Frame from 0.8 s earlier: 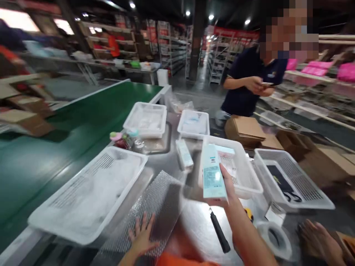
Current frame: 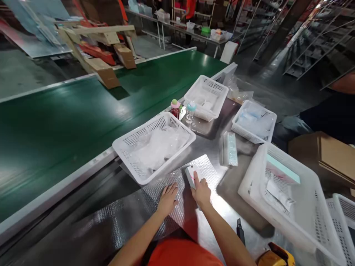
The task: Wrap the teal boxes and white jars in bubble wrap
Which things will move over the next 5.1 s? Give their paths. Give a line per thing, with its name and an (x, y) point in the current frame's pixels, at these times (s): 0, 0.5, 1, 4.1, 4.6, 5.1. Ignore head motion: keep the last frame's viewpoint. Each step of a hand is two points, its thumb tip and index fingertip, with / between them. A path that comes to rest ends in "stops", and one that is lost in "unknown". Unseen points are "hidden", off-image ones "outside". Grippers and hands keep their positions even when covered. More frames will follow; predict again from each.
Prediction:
bubble wrap sheet: (150, 203) (150, 203) (150, 203) (155, 202) (151, 204) (141, 205)
teal box: (193, 180) (192, 180) (193, 179) (204, 175) (202, 175) (197, 178)
right hand: (193, 187)/(195, 172) (192, 187)/(192, 172) (191, 186)/(192, 172) (205, 185)/(207, 178) (206, 185)/(207, 177) (199, 191)/(200, 177)

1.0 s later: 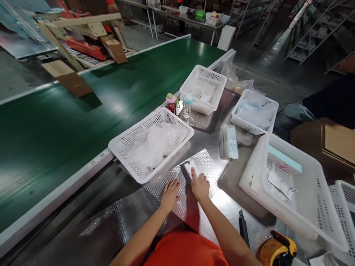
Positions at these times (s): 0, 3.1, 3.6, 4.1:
bubble wrap sheet: (153, 201) (157, 199) (153, 201) (143, 203)
teal box: (194, 174) (205, 170) (203, 170) (198, 174)
right hand: (192, 182)/(193, 168) (206, 180)/(208, 173) (207, 180)/(208, 172) (201, 186)/(201, 172)

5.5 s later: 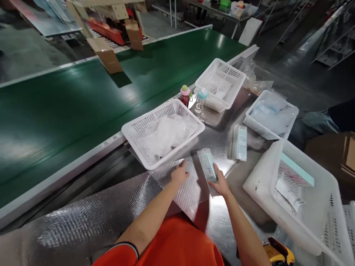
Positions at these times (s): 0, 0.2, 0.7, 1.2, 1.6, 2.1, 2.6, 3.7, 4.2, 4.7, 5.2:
bubble wrap sheet: (130, 201) (132, 201) (131, 200) (131, 203) (127, 205) (115, 208) (128, 203) (124, 211) (133, 207) (132, 206) (150, 203)
teal box: (208, 167) (205, 168) (204, 167) (206, 168) (202, 168) (194, 172) (207, 168) (190, 176) (202, 169) (204, 169) (207, 174)
black utility knife: (241, 222) (241, 222) (241, 222) (241, 222) (241, 222) (241, 222) (241, 222) (241, 222) (241, 222) (241, 222) (241, 231)
left hand: (188, 173)/(184, 161) (188, 174)/(185, 161) (188, 176)/(186, 163) (198, 207)/(201, 189) (190, 195)/(192, 181) (170, 187)/(174, 176) (179, 185)/(179, 171) (182, 198)/(182, 181) (182, 195)/(181, 178) (178, 201)/(179, 181) (179, 188)/(181, 174)
right hand: (209, 180)/(214, 163) (207, 180)/(211, 164) (207, 181)/(208, 166) (207, 180)/(207, 165) (203, 181)/(203, 168) (192, 180)/(192, 171) (206, 174)/(213, 162) (191, 185)/(190, 170) (203, 179)/(202, 164) (205, 177)/(205, 163) (240, 231)/(252, 231)

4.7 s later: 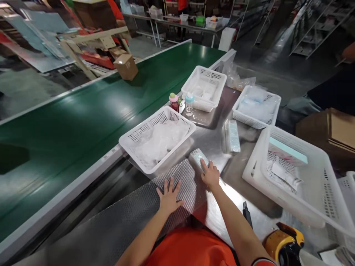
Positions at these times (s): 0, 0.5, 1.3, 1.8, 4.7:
bubble wrap sheet: (136, 211) (154, 205) (136, 208) (141, 202) hidden
teal box: (202, 166) (205, 170) (205, 170) (205, 170) (190, 182)
black utility knife: (247, 215) (248, 221) (186, 172) (211, 210) (247, 228)
left hand: (182, 200)/(179, 181) (180, 187)/(180, 174) (178, 186)/(179, 170) (179, 185)/(178, 169) (194, 192)/(197, 190)
right hand: (204, 173)/(201, 159) (245, 219)/(256, 217) (187, 174)/(188, 175) (219, 217)/(216, 217) unknown

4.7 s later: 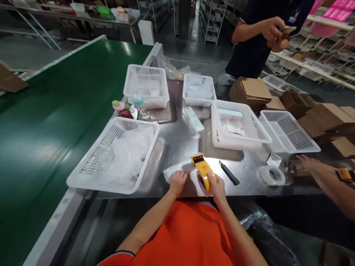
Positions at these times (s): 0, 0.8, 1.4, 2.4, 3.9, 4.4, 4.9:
teal box: (179, 171) (185, 166) (184, 167) (188, 165) (185, 164) (205, 146) (226, 127)
yellow tape dispenser: hidden (201, 191) (197, 188) (197, 187) (248, 171) (255, 172) (253, 166)
left hand: (185, 175)/(187, 173) (181, 174)/(183, 157) (193, 168)/(188, 157) (190, 173)/(190, 158) (183, 154)/(188, 158) unknown

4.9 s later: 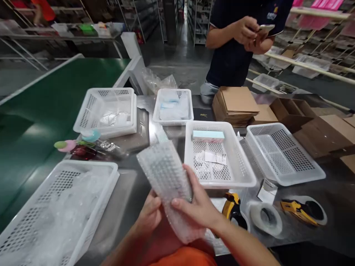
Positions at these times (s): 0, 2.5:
teal box: (171, 188) (214, 171)
bubble-wrapped teal box: (161, 136) (214, 153)
white paper slip: (215, 158) (202, 131)
left hand: (159, 193)/(173, 169) (198, 127)/(197, 129)
right hand: (173, 200)/(185, 163) (220, 159)/(213, 146)

